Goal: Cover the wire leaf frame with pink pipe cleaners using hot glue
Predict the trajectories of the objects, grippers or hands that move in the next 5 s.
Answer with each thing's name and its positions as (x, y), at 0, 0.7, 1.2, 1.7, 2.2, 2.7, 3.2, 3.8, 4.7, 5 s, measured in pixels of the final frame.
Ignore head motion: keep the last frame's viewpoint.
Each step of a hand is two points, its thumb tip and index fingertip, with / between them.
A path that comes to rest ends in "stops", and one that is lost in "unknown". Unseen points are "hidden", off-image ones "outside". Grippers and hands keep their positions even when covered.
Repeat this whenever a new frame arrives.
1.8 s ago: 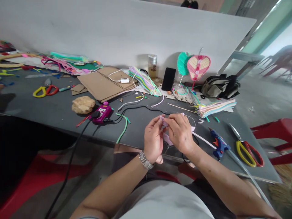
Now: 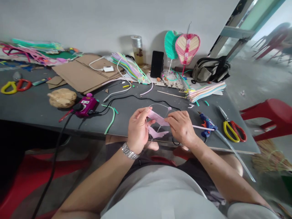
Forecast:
wire leaf frame with pink strips: (159, 125) (159, 125) (166, 126) (164, 120) (161, 123) (162, 123) (162, 124) stops
long pink pipe cleaner: (193, 127) (191, 128) (191, 128) (190, 129) (179, 128) (175, 130) (175, 131) (175, 132) (176, 141) (172, 136)
left hand: (151, 108)/(149, 110) (155, 109)/(154, 110) (162, 109)/(162, 111) (160, 97)/(159, 100) (159, 103)/(158, 102) (163, 103)/(160, 104) (166, 104)/(162, 106) (169, 107)/(165, 109) (165, 107)/(162, 110) (166, 107)/(163, 108)
right hand: (170, 121)/(165, 123) (167, 123)/(164, 125) (168, 109)/(168, 108) (164, 107)/(167, 101) (161, 108)/(165, 108) (162, 112)/(166, 113) (163, 114)/(166, 113) (163, 103)/(165, 107) (165, 102)/(169, 106) (164, 102)/(168, 106)

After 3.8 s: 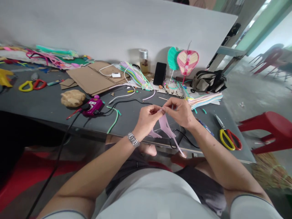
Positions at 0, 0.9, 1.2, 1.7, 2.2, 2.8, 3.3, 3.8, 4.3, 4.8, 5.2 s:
long pink pipe cleaner: (172, 134) (173, 143) (170, 137) (169, 136) (168, 110) (172, 110) (173, 111) stops
left hand: (168, 111)/(164, 113) (165, 112)/(162, 114) (165, 111)/(163, 112) (165, 111)/(163, 113) (164, 112)/(162, 114) (163, 115)/(162, 118) stops
right hand: (163, 108)/(164, 111) (164, 107)/(167, 110) (164, 107)/(167, 111) (165, 106)/(168, 110) (169, 109)/(168, 110) (168, 115)/(168, 117) (170, 115)/(169, 117) (171, 117)/(171, 119) stops

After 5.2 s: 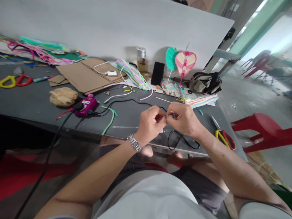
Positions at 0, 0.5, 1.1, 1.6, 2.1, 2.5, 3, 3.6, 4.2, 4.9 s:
wire leaf frame with pink strips: (162, 130) (162, 127) (163, 125) (166, 124) (166, 125) (164, 124) (162, 121) (164, 123) (162, 125) (163, 127)
long pink pipe cleaner: (172, 114) (173, 113) (174, 113) (176, 111) (179, 110) (181, 108) (187, 135) (176, 123) (176, 138) (174, 136)
left hand: (164, 117)/(163, 120) (165, 116)/(162, 121) (166, 116)/(167, 115) (163, 117)/(165, 119) (161, 117)/(165, 119) (161, 115)/(162, 117) (162, 108)/(162, 108) (165, 110)/(164, 111) (166, 108)/(163, 111) (169, 110)/(166, 112)
right hand: (172, 117)/(171, 119) (171, 116)/(169, 120) (173, 113)/(170, 117) (173, 116)/(170, 118) (173, 116)/(171, 118) (176, 109)/(172, 106) (177, 107)/(173, 108) (168, 111)/(170, 112) (168, 115)/(165, 118) (168, 111)/(166, 109)

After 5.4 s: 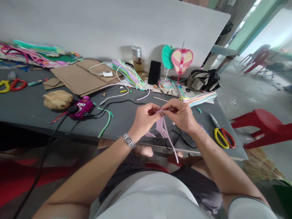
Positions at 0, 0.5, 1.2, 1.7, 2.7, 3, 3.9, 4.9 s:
wire leaf frame with pink strips: (159, 127) (160, 130) (160, 131) (159, 132) (157, 129) (157, 129) (153, 127) (147, 121)
long pink pipe cleaner: (170, 137) (169, 139) (168, 138) (168, 139) (168, 139) (169, 140) (159, 148) (144, 147)
left hand: (167, 114)/(161, 112) (166, 115)/(162, 114) (166, 114)/(162, 113) (166, 116)/(160, 115) (165, 114)/(157, 115) (165, 114)/(156, 114) (160, 105)/(156, 101) (133, 117)/(133, 115)
right hand: (164, 111)/(162, 112) (165, 110)/(167, 113) (164, 110)/(167, 113) (164, 112)/(169, 115) (164, 113)/(163, 113) (163, 113)/(162, 113) (160, 107)/(164, 112) (132, 124)/(130, 123)

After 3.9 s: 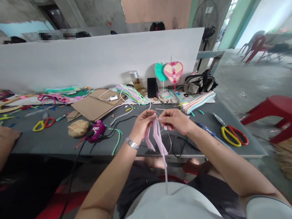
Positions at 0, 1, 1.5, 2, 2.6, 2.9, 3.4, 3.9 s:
wire leaf frame with pink strips: (156, 137) (152, 132) (153, 135) (154, 136) (154, 136) (154, 136) (153, 136) (152, 135)
long pink pipe cleaner: (163, 155) (152, 157) (150, 153) (150, 155) (152, 154) (151, 153) (151, 152) (150, 150)
blue hot glue gun: (203, 128) (203, 128) (203, 128) (207, 129) (176, 121) (163, 118) (164, 118) (154, 130)
left hand: (158, 116)/(155, 113) (139, 131)/(138, 129) (143, 129)/(141, 128) (144, 129)/(143, 129) (140, 130)/(142, 130) (140, 129)/(141, 130) (141, 133)/(141, 134) (141, 136)/(142, 135)
right hand: (156, 118)/(162, 122) (139, 138)/(137, 137) (207, 141)/(210, 148) (209, 137)/(208, 140) unknown

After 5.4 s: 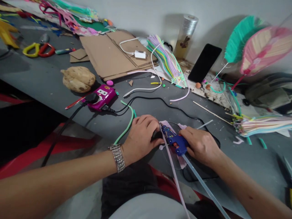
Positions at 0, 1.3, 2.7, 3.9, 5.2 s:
blue hot glue gun: (175, 140) (174, 140) (198, 137) (227, 148) (228, 158)
thin wooden stick: (213, 113) (213, 113) (213, 113) (213, 113) (217, 87)
left hand: (164, 141)/(158, 132) (164, 141)/(160, 122) (164, 140)/(160, 123) (164, 139)/(165, 123) (164, 140)/(166, 135)
right hand: (187, 141)/(182, 140) (182, 139)/(183, 140) (194, 141)/(193, 135) (224, 152)/(222, 140) (195, 106)/(200, 104)

